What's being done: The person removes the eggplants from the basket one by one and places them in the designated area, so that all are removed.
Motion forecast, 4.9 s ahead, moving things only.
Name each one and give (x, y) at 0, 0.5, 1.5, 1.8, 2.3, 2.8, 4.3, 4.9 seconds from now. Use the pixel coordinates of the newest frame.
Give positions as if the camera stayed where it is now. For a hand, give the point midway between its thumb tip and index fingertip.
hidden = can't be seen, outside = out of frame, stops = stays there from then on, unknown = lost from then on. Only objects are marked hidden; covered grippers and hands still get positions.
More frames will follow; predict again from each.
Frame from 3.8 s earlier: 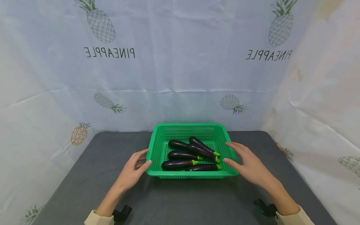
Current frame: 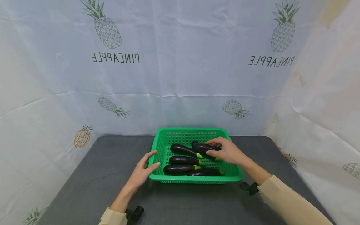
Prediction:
dark purple eggplant: (210, 150) (217, 146) (248, 142) (251, 144) (250, 151) (250, 157) (252, 159) (252, 159)
right hand: (207, 150) (218, 147) (249, 142) (252, 145) (250, 152) (250, 158) (246, 145) (233, 144)

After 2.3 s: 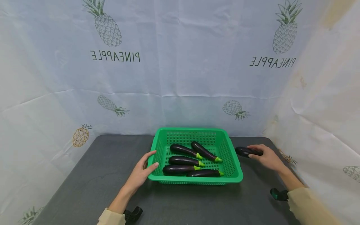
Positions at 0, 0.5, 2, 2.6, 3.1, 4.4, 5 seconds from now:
dark purple eggplant: (250, 153) (251, 158) (254, 161) stops
right hand: (250, 153) (250, 159) (247, 146) (234, 145) (221, 149) (198, 168) (197, 173)

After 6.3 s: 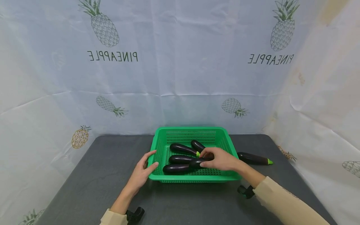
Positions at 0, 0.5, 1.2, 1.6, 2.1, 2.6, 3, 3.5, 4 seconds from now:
dark purple eggplant: (204, 162) (207, 158) (215, 155) (223, 153) (236, 151) (247, 150) (253, 151) (255, 158) (256, 162)
right hand: (201, 163) (205, 159) (212, 155) (222, 154) (235, 153) (246, 152) (252, 152) (254, 159) (252, 164)

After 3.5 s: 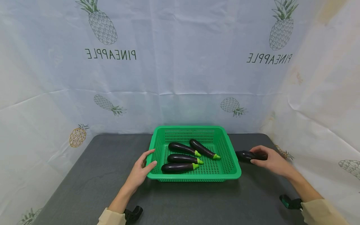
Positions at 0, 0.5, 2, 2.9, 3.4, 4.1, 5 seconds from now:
dark purple eggplant: (254, 157) (254, 161) (254, 165) (254, 166) (261, 167) stops
right hand: (253, 158) (251, 163) (249, 167) (251, 165) (249, 155) (228, 143) (205, 134)

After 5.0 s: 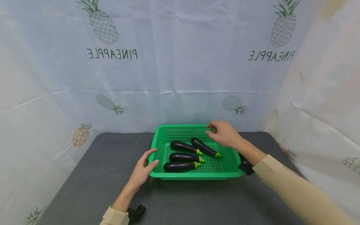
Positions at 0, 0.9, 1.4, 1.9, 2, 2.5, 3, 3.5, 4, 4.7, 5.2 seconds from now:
dark purple eggplant: (205, 148) (205, 148) (204, 148) (203, 145) (203, 145) (203, 145) (201, 141) (201, 141) (205, 142) (221, 145) (238, 147)
right hand: (207, 132) (196, 138) (196, 143) (197, 146) (198, 147) (199, 146) (198, 142) (197, 141) (202, 142) (220, 145) (237, 147)

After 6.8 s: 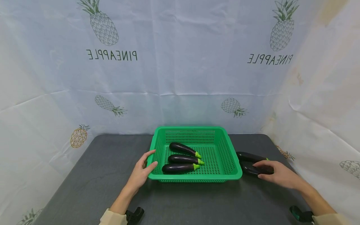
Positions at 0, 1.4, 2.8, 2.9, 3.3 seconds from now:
dark purple eggplant: (260, 170) (259, 175) (252, 176) stops
left hand: (155, 157) (155, 157) (154, 154) (156, 153) (165, 153)
right hand: (257, 173) (258, 175) (240, 159) (239, 159) (236, 159)

